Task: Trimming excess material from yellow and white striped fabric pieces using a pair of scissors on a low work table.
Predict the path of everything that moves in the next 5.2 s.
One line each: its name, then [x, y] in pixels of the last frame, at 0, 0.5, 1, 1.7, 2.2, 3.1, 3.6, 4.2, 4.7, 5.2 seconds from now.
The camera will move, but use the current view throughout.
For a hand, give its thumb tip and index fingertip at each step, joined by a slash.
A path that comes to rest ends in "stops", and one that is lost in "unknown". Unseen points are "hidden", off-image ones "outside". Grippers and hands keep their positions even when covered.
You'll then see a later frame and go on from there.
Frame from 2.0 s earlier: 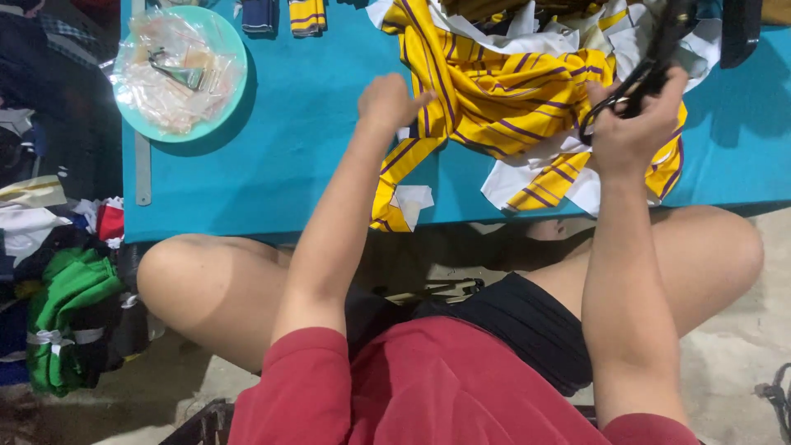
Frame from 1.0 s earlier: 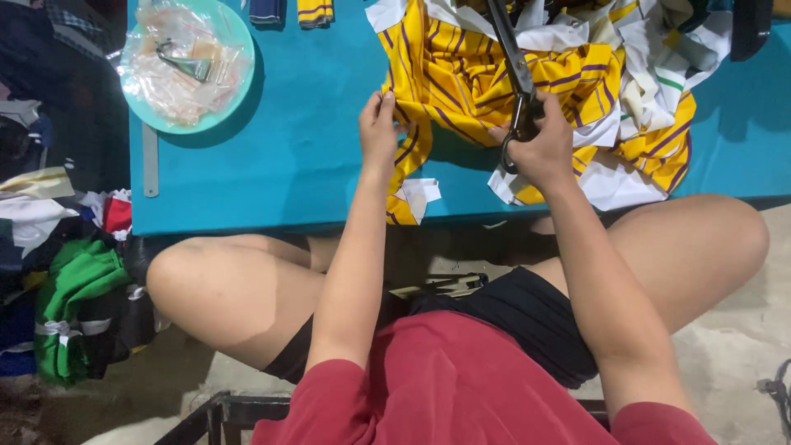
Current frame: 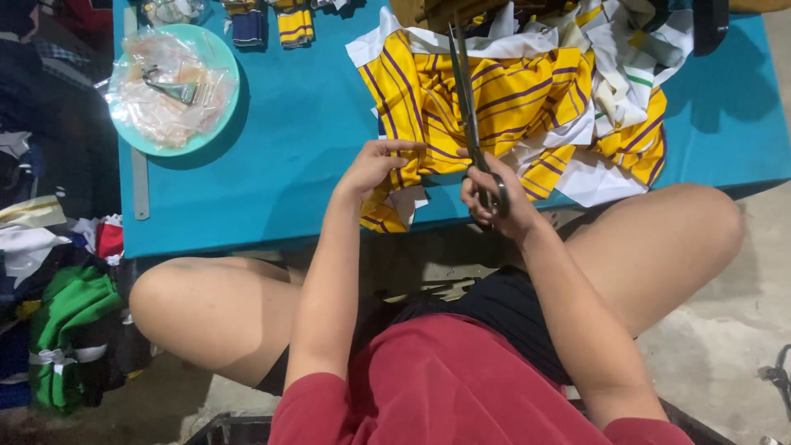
large black scissors: [473, 138] [467, 153] [466, 222] [464, 222] [460, 225] [440, 221] stops
left hand: [403, 162]/[416, 144] [400, 151]/[419, 138] [390, 159]/[412, 158] [391, 125]/[408, 102] [405, 123]/[402, 91] [418, 162]/[405, 108] [414, 160]/[401, 113] [417, 170]/[400, 108] stops
right hand: [472, 163]/[468, 160] [470, 196]/[459, 181] [480, 276]/[467, 247] [474, 278]/[453, 229] [482, 270]/[455, 239] [448, 268]/[431, 230] [448, 270]/[431, 232] [445, 276]/[431, 232] [443, 272]/[434, 233] [438, 271]/[434, 232]

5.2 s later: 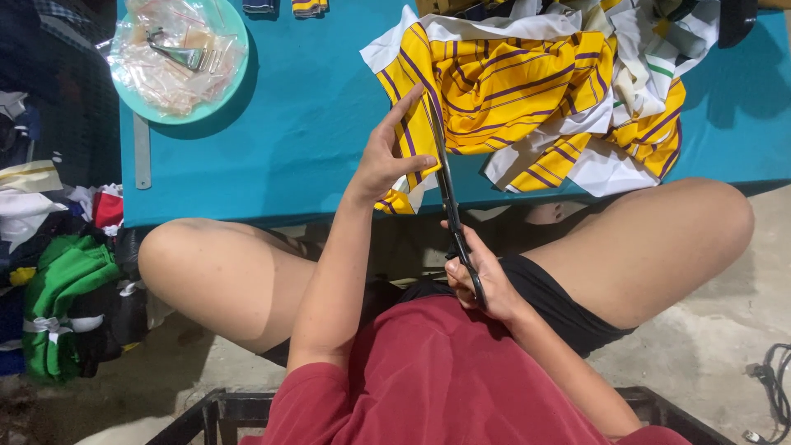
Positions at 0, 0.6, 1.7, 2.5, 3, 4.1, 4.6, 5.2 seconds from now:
left hand: [435, 160]/[415, 91] [426, 138]/[422, 98] [434, 163]/[419, 90] [436, 156]/[424, 93] [441, 162]/[423, 90] [441, 160]/[425, 89] [441, 168]/[433, 95] [438, 154]/[434, 95]

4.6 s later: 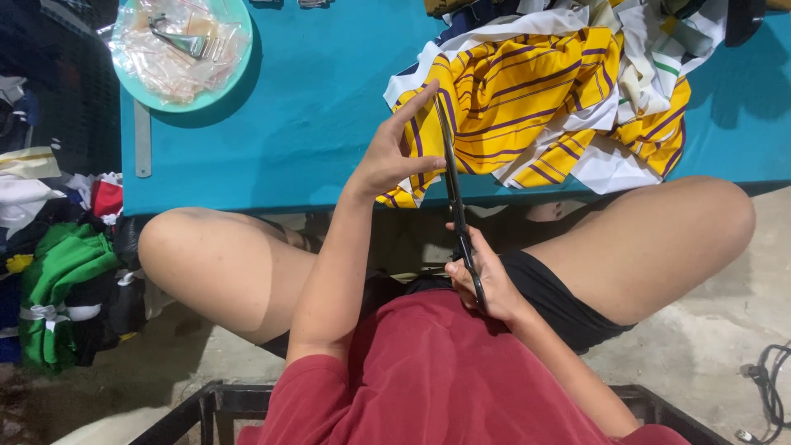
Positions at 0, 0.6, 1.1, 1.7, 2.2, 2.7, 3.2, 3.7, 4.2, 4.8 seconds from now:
left hand: [446, 166]/[438, 92] [443, 152]/[440, 93] [452, 161]/[439, 86] [442, 136]/[440, 93] [455, 157]/[440, 85] [453, 162]/[442, 85] [440, 138]/[439, 91] [444, 159]/[436, 81] [444, 163]/[438, 79] [445, 167]/[438, 84]
right hand: [448, 263]/[448, 224] [453, 272]/[449, 225] [453, 265]/[450, 220] [453, 268]/[452, 227] [456, 270]/[450, 221] [451, 267]/[452, 221] [457, 270]/[453, 226] [460, 275]/[452, 226] [456, 270]/[451, 225] [454, 271]/[452, 227]

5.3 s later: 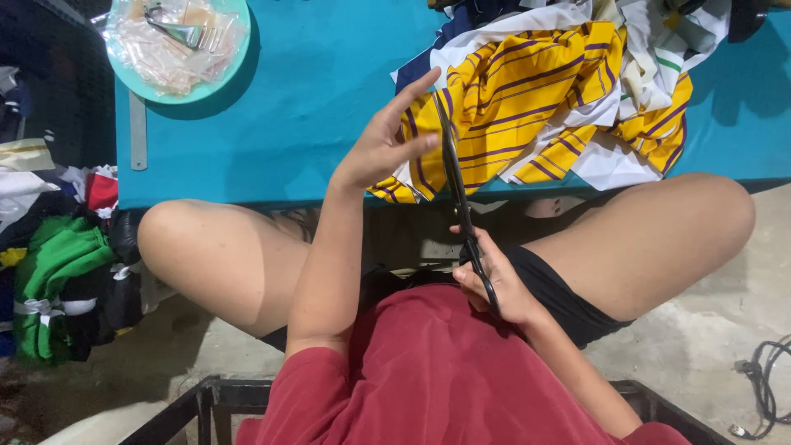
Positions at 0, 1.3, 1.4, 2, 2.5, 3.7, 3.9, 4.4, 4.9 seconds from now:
large black scissors: [462, 209] [462, 204] [461, 203] [462, 204] [463, 204] [476, 224] [524, 216] [501, 83] [503, 90]
yellow striped fabric with white edges: [510, 103] [514, 102] [513, 101] [514, 100] [515, 100] [503, 103] [489, 103] [495, 111] [491, 114]
left hand: [441, 141]/[440, 79] [450, 158]/[437, 71] [448, 159]/[438, 70] [450, 159]/[437, 69] [445, 158]/[436, 67] [397, 98]/[382, 52] [348, 97]/[333, 62] [403, 126]/[423, 107] [363, 124]/[385, 113]
right hand: [455, 270]/[453, 226] [458, 276]/[448, 218] [457, 275]/[447, 216] [452, 274]/[447, 221] [461, 288]/[447, 219] [481, 291]/[475, 229] [527, 278]/[529, 207] [483, 144]/[523, 92] [513, 150]/[523, 98]

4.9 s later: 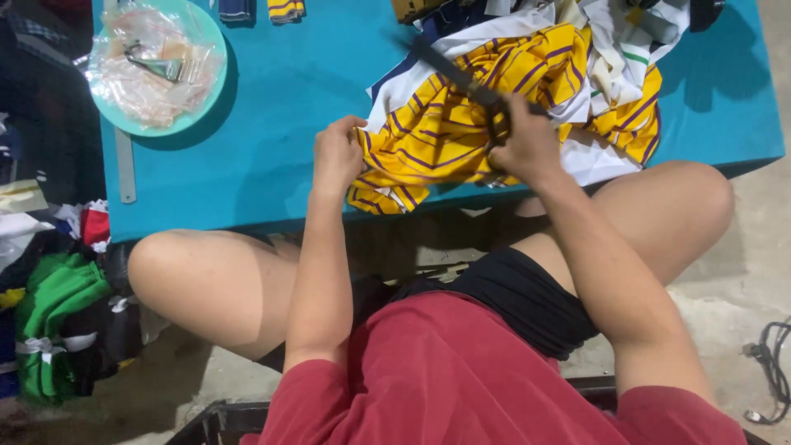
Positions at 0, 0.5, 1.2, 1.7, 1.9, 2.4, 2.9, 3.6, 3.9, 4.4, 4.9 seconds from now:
large black scissors: [480, 94] [603, 51] [477, 94] [579, 65] [531, 93] [480, 100] [462, 196] [418, 213] [412, 207] stops
yellow striped fabric with white edges: [470, 117] [502, 108] [485, 119] [490, 110] [478, 112] [471, 109] [482, 114] [476, 119] [473, 119] [481, 119] [481, 117]
left hand: [345, 138]/[366, 125] [388, 139]/[401, 136] [380, 178]/[394, 165] [373, 149]/[384, 146] [355, 127]/[375, 120] [339, 117]/[365, 105] [352, 116]/[366, 103] [379, 143]/[365, 84] [385, 158]/[371, 91] [390, 165]/[370, 92] [394, 166]/[372, 91]
right hand: [495, 151]/[499, 100] [557, 88]/[606, 52] [508, 150]/[509, 102] [535, 121]/[573, 70] [503, 154]/[527, 108] [473, 164]/[493, 115] [493, 242]/[463, 205] [457, 273]/[418, 233] [435, 266]/[410, 220] [434, 267]/[413, 219] [429, 270]/[416, 219]

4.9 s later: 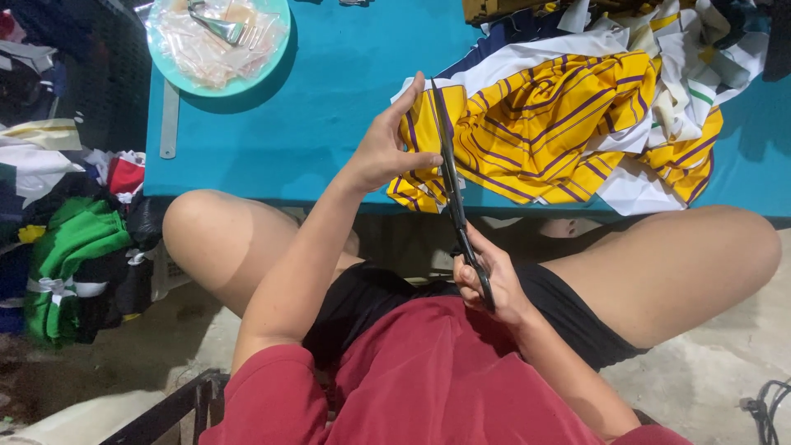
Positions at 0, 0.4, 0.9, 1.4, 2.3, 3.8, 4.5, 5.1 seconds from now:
large black scissors: [455, 204] [456, 204] [454, 205] [457, 202] [450, 205] [528, 98] [734, 57] [467, 128]
left hand: [440, 162]/[429, 82] [441, 163]/[429, 81] [432, 132]/[427, 78] [435, 139]/[430, 76] [388, 110]/[411, 81] [408, 131]/[423, 109] [401, 170]/[422, 182] [402, 140]/[421, 142]
right hand: [460, 270]/[451, 218] [457, 271]/[451, 220] [467, 272]/[451, 220] [465, 266]/[450, 214] [465, 261]/[444, 215] [542, 157]/[555, 114] [669, 100]/[749, 40] [503, 170]/[510, 112]

